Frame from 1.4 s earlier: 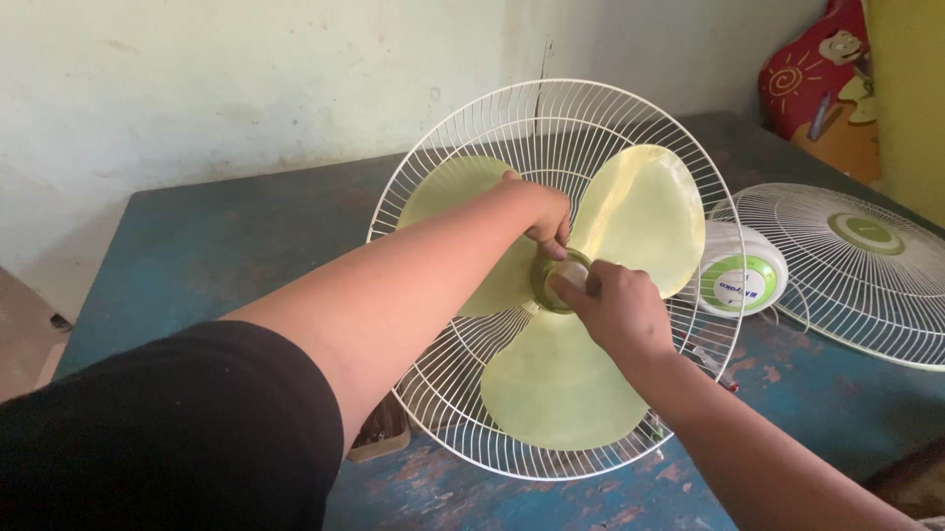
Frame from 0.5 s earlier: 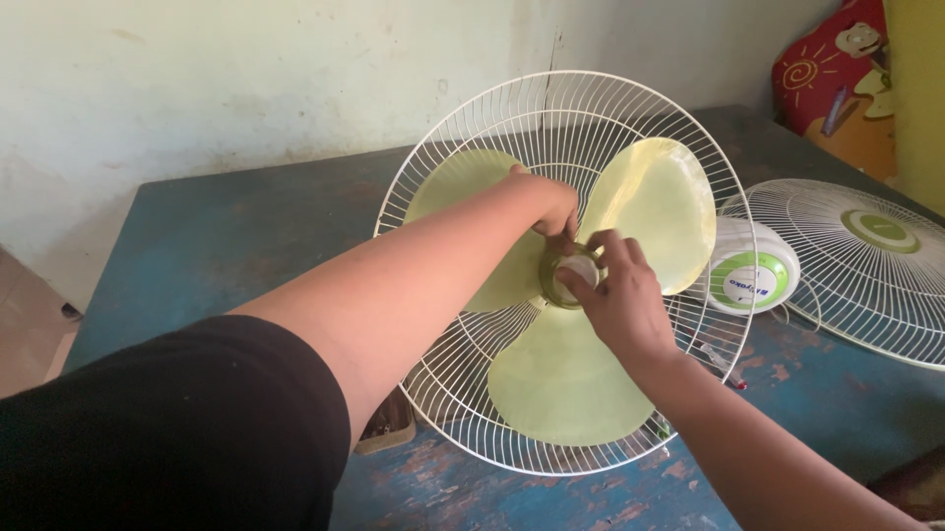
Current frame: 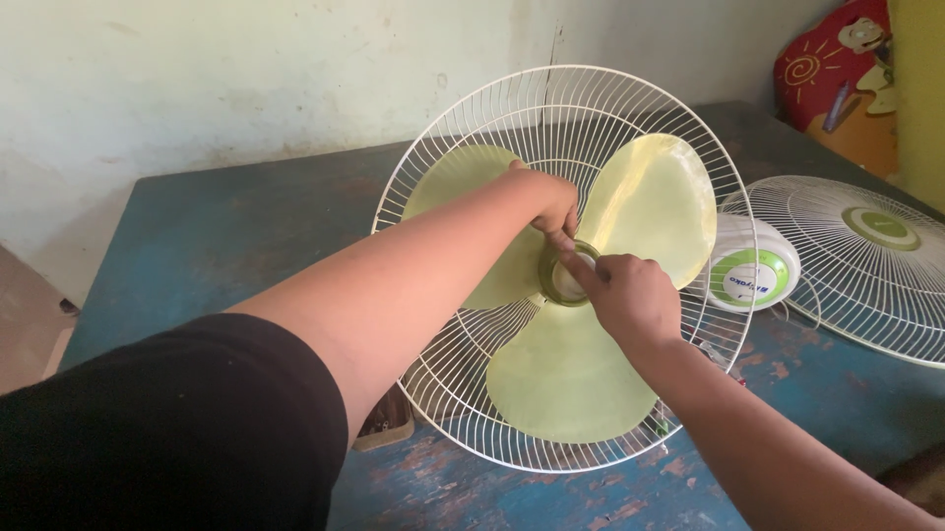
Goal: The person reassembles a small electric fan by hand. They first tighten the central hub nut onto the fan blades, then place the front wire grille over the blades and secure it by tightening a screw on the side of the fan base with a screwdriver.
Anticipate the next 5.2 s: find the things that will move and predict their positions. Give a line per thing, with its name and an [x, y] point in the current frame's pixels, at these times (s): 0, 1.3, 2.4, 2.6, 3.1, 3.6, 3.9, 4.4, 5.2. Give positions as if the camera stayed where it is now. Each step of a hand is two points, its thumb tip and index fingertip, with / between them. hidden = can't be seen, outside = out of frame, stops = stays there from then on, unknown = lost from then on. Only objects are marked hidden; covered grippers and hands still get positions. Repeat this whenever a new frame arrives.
right hand: [569, 266]/[599, 299] [573, 276]/[605, 277] [568, 288]/[590, 270] [569, 287]/[606, 291] [569, 286]/[599, 282] [569, 286]/[581, 257] [567, 276]/[600, 300] [566, 289]/[586, 262] [577, 296]/[599, 270]

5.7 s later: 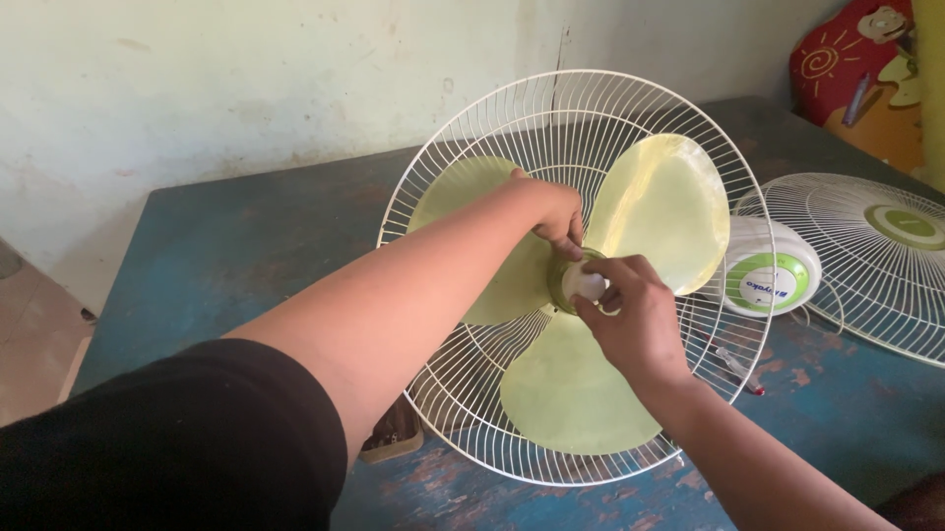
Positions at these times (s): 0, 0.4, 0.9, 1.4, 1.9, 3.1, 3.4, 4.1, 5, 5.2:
left hand: [575, 265]/[575, 248] [575, 267]/[574, 249] [575, 265]/[575, 247] [575, 265]/[576, 246] [566, 262]/[572, 250] [561, 289]/[574, 267] [564, 288]/[569, 245] [554, 295]/[583, 272] [573, 306]/[571, 258] [569, 301]/[572, 258]
right hand: [578, 304]/[585, 267] [575, 301]/[588, 266] [584, 283]/[602, 265] [582, 300]/[571, 281] [573, 270]/[602, 289] [585, 307]/[592, 254] [585, 296]/[604, 257] [578, 293]/[596, 263] [577, 296]/[570, 263] [578, 293]/[611, 262]

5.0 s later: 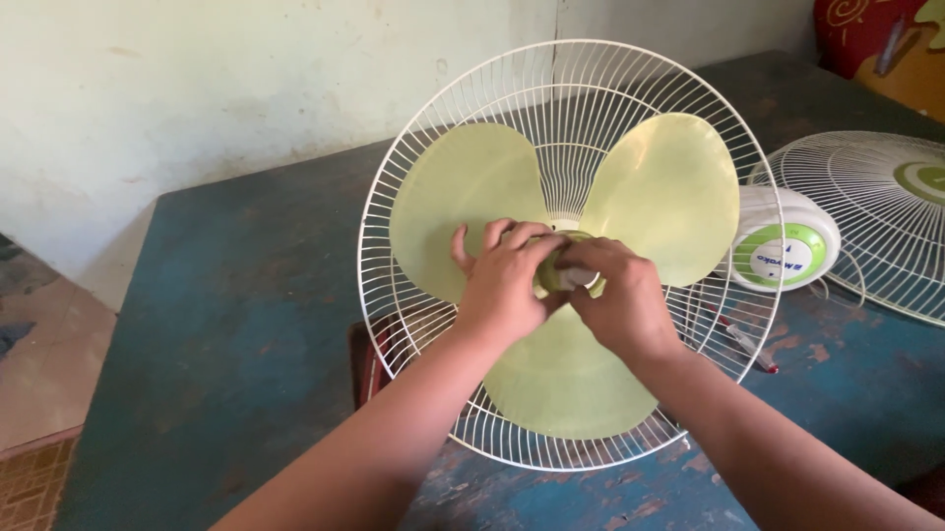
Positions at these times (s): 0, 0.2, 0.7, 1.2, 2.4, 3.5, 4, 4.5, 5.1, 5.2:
right hand: [569, 288]/[559, 254] [570, 284]/[604, 251] [567, 281]/[597, 248] [568, 279]/[588, 251] [576, 280]/[591, 246] [572, 280]/[591, 251] [573, 282]/[582, 250] [566, 280]/[584, 254] [572, 291]/[572, 258] [571, 294]/[566, 254]

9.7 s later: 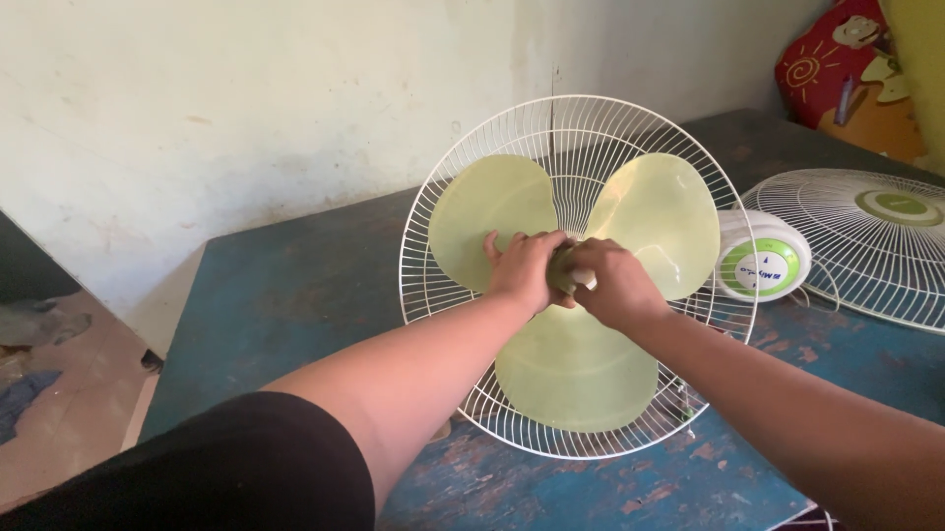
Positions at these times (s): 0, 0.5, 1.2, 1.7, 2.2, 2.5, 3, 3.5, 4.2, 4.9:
right hand: [575, 292]/[564, 267] [578, 290]/[565, 274] [576, 271]/[586, 243] [573, 276]/[593, 258] [572, 282]/[567, 266] [576, 267]/[588, 240] [575, 283]/[567, 260] [585, 284]/[574, 254] [579, 286]/[569, 256] [580, 280]/[591, 254]

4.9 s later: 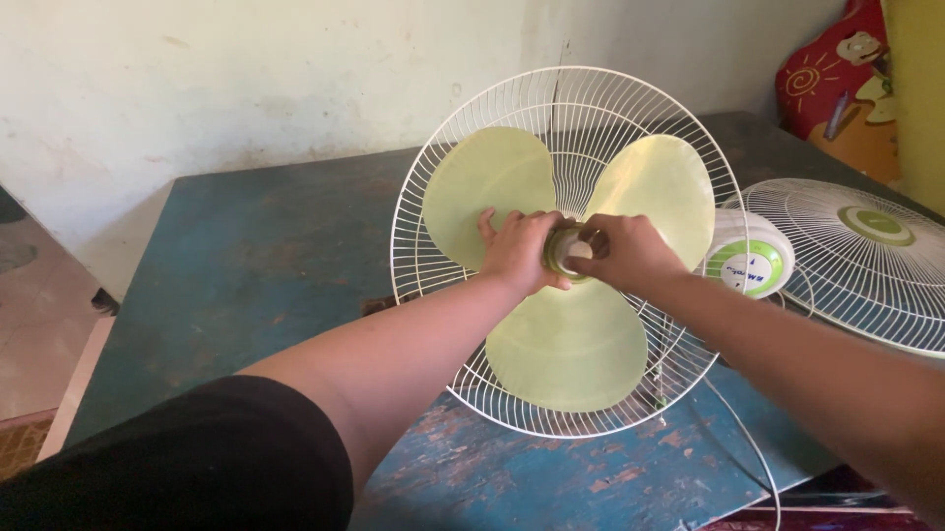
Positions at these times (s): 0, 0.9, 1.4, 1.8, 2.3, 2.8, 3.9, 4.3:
right hand: [573, 267]/[586, 242] [568, 265]/[577, 243] [570, 272]/[573, 248] [570, 272]/[561, 235] [570, 270]/[567, 241] [571, 266]/[585, 246] [573, 269]/[586, 254] [575, 272]/[576, 245]

